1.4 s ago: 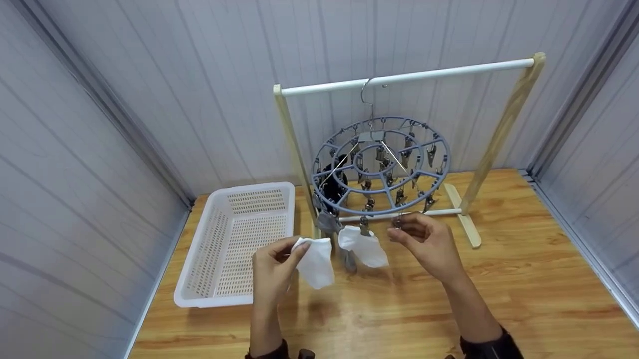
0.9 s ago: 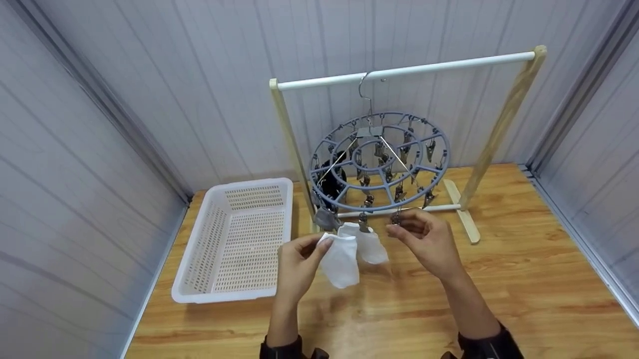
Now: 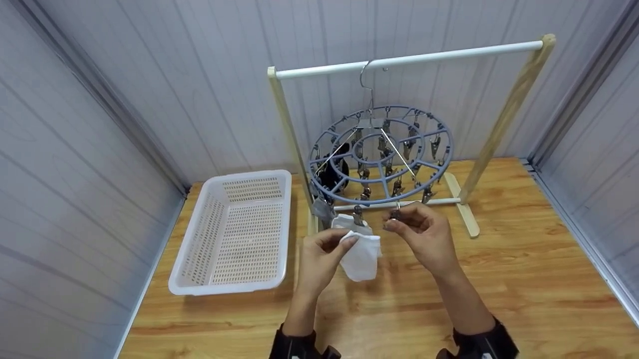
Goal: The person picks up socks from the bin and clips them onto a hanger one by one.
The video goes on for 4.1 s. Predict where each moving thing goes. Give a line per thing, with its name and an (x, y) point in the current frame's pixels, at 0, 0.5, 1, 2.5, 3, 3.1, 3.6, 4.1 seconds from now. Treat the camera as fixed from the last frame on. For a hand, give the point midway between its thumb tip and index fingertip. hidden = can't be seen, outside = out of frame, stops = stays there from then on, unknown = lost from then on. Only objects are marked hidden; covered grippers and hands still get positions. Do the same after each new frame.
white sock: (360, 256) (364, 257) (370, 259) (370, 263) (372, 263) (375, 261) (391, 252) (399, 247)
left hand: (352, 235) (356, 236) (363, 237) (364, 236) (363, 235) (361, 235) (326, 225) (312, 223)
right hand: (387, 218) (389, 219) (388, 222) (376, 227) (375, 223) (376, 222) (386, 215) (391, 213)

